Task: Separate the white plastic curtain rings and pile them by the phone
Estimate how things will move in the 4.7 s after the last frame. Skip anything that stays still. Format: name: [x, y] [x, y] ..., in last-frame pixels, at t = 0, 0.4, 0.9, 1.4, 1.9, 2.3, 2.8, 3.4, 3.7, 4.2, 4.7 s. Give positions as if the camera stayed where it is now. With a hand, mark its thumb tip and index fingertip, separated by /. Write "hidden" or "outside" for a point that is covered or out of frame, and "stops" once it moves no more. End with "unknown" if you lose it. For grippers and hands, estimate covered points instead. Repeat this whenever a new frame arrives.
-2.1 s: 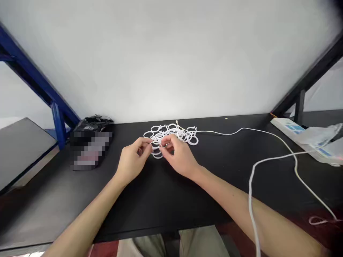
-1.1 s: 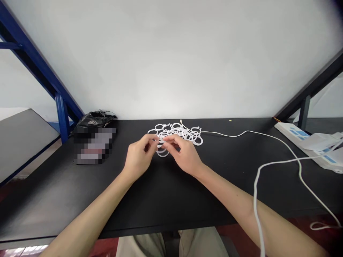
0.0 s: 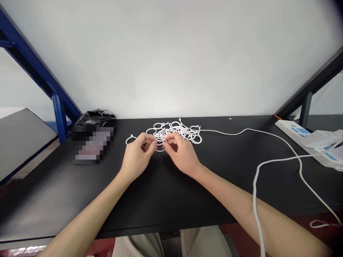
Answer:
white plastic curtain ring: [160, 146] [161, 148] [137, 137] [135, 138] [133, 135] [131, 133] stops
white plastic curtain ring: hidden hidden hidden hidden [177, 140] [160, 146] [160, 144] [159, 148] [136, 133] [130, 137] hidden
left hand: [157, 142]/[155, 143] [157, 144]/[156, 147] [133, 133]/[133, 135] [138, 142]/[137, 141] [143, 139]/[144, 137] [157, 142]/[157, 140] [156, 140]/[155, 142] [157, 143]/[156, 145] [133, 131]/[134, 129] [130, 135]/[130, 129] [146, 140]/[148, 139]
right hand: [164, 144]/[165, 141] [165, 145]/[163, 146] [173, 137]/[174, 134] [174, 138]/[177, 136] [175, 141]/[174, 141] [166, 148]/[166, 151] [165, 143]/[164, 139] [165, 143]/[160, 142] [169, 143]/[165, 136] [169, 142]/[167, 139] [169, 142]/[168, 143]

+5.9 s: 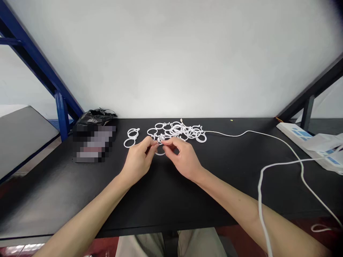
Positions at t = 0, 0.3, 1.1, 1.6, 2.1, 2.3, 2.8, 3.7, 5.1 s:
white plastic curtain ring: [160, 149] [151, 140] hidden hidden hidden hidden hidden hidden hidden
white plastic curtain ring: hidden hidden [162, 141] [160, 143] [161, 147] [163, 150] [124, 137] [118, 140] [118, 140]
white plastic curtain ring: hidden hidden hidden hidden hidden hidden [181, 142] [159, 141] [158, 140]
left hand: [157, 145]/[154, 150] [149, 136]/[147, 139] [160, 142]/[159, 143] [155, 142]/[154, 140] [158, 143]/[158, 143] [160, 146]/[160, 147] [127, 134]/[127, 136] [155, 142]/[155, 140] [156, 140]/[156, 142]
right hand: [166, 147]/[161, 145] [167, 142]/[162, 135] [164, 146]/[165, 146] [166, 142]/[166, 139] [167, 145]/[165, 146] [166, 146]/[164, 147] [180, 137]/[180, 136] [165, 143]/[166, 138] [167, 143]/[163, 140]

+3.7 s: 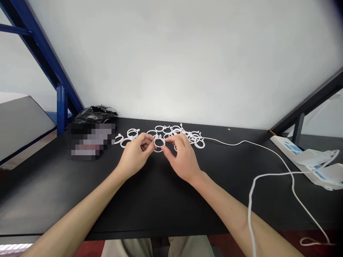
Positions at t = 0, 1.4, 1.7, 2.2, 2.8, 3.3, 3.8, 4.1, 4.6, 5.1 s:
white plastic curtain ring: [159, 143] [158, 142] [129, 138] [126, 145] [126, 145] [126, 145] hidden hidden hidden hidden
white plastic curtain ring: hidden hidden [160, 147] [164, 143] [162, 147] [161, 152] [130, 137] hidden hidden hidden
white plastic curtain ring: [152, 133] [152, 133] [152, 133] [152, 133] [152, 133] [152, 133] [152, 133] [152, 133] [159, 146] [169, 147]
left hand: [155, 144]/[154, 142] [156, 142]/[155, 144] [130, 134]/[129, 133] [160, 147]/[160, 147] [158, 146]/[158, 143] [158, 148]/[156, 154] [132, 136]/[131, 136] [144, 136]/[143, 132] [153, 141]/[155, 142] [169, 146]/[166, 138]
right hand: [165, 146]/[166, 141] [166, 146]/[162, 143] [163, 153]/[158, 149] [163, 151]/[159, 151] [168, 147]/[166, 145] [167, 150]/[162, 149] [169, 149]/[165, 148] [167, 149]/[164, 150] [172, 144]/[170, 135] [174, 142]/[174, 142]

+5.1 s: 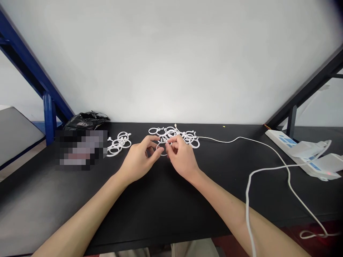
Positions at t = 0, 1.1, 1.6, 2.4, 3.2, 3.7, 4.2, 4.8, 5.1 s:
white plastic curtain ring: [162, 149] [122, 137] hidden hidden hidden hidden hidden hidden hidden
white plastic curtain ring: hidden [173, 149] [164, 149] [159, 146] [158, 145] [141, 142] hidden hidden hidden
white plastic curtain ring: hidden hidden hidden hidden hidden [177, 141] [161, 147] stops
left hand: [161, 149]/[159, 141] [122, 133]/[121, 134] [130, 134]/[128, 133] [156, 142]/[157, 144] [152, 142]/[153, 145] [147, 144]/[145, 141] [151, 143]/[150, 144] [155, 143]/[155, 143] [156, 146]/[158, 145]
right hand: [167, 144]/[168, 144] [176, 141]/[176, 146] [165, 154]/[165, 156] [164, 145]/[162, 141] [167, 143]/[162, 141] [181, 137]/[178, 137] [167, 149]/[165, 150] [163, 146]/[161, 143] [164, 148]/[162, 147]

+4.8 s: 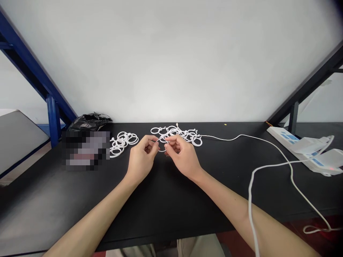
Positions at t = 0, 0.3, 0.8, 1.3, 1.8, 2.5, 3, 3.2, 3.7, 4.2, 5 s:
white plastic curtain ring: [162, 146] [163, 148] [131, 140] hidden hidden hidden hidden hidden hidden hidden hidden
white plastic curtain ring: hidden hidden hidden [178, 140] [172, 151] [160, 149] [161, 148] [163, 151] [130, 139] hidden hidden
white plastic curtain ring: hidden hidden hidden hidden hidden hidden hidden hidden [179, 143] [168, 144] [163, 150]
left hand: [158, 143]/[158, 143] [159, 145]/[161, 145] [134, 135]/[135, 137] [153, 145]/[153, 145] [156, 148]/[158, 147] [157, 145]/[155, 148] [157, 144]/[155, 147] [159, 147]/[156, 152] [128, 135]/[128, 136] [157, 143]/[157, 146] [160, 147]/[161, 149]
right hand: [166, 145]/[164, 142] [166, 147]/[164, 146] [175, 142]/[174, 135] [175, 142]/[175, 141] [170, 146]/[170, 146] [165, 153]/[162, 154] [165, 146]/[164, 145] [167, 149]/[164, 148] [174, 143]/[174, 138] [169, 148]/[168, 149] [166, 147]/[166, 149]

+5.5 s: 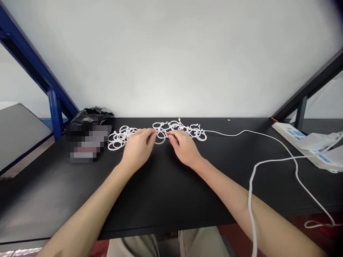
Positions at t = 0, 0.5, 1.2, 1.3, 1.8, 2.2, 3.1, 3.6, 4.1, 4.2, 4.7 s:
white plastic curtain ring: [160, 138] [133, 133] hidden hidden hidden hidden hidden hidden hidden hidden hidden
white plastic curtain ring: hidden [172, 139] [164, 140] [163, 141] [164, 144] [162, 142] [163, 141] [163, 142] [164, 143] [155, 136] [129, 133]
white plastic curtain ring: hidden hidden hidden hidden hidden [174, 135] [177, 143] [177, 143] [176, 143] [176, 143] [180, 147]
left hand: [155, 134]/[157, 134] [135, 131]/[133, 128] [160, 137]/[159, 141] [161, 137]/[160, 141] [163, 139]/[161, 143] [160, 137]/[158, 141] [160, 136]/[158, 139] [161, 137]/[159, 141] [162, 138]/[161, 140] [154, 132]/[153, 133] [133, 128]/[132, 127]
right hand: [171, 137]/[166, 137] [172, 144]/[171, 144] [166, 144]/[164, 143] [167, 142]/[166, 136] [168, 141]/[167, 136] [176, 130]/[176, 129] [175, 134]/[173, 133] [167, 141]/[166, 139] [168, 140]/[164, 139] [172, 136]/[168, 134] [182, 139]/[182, 142]

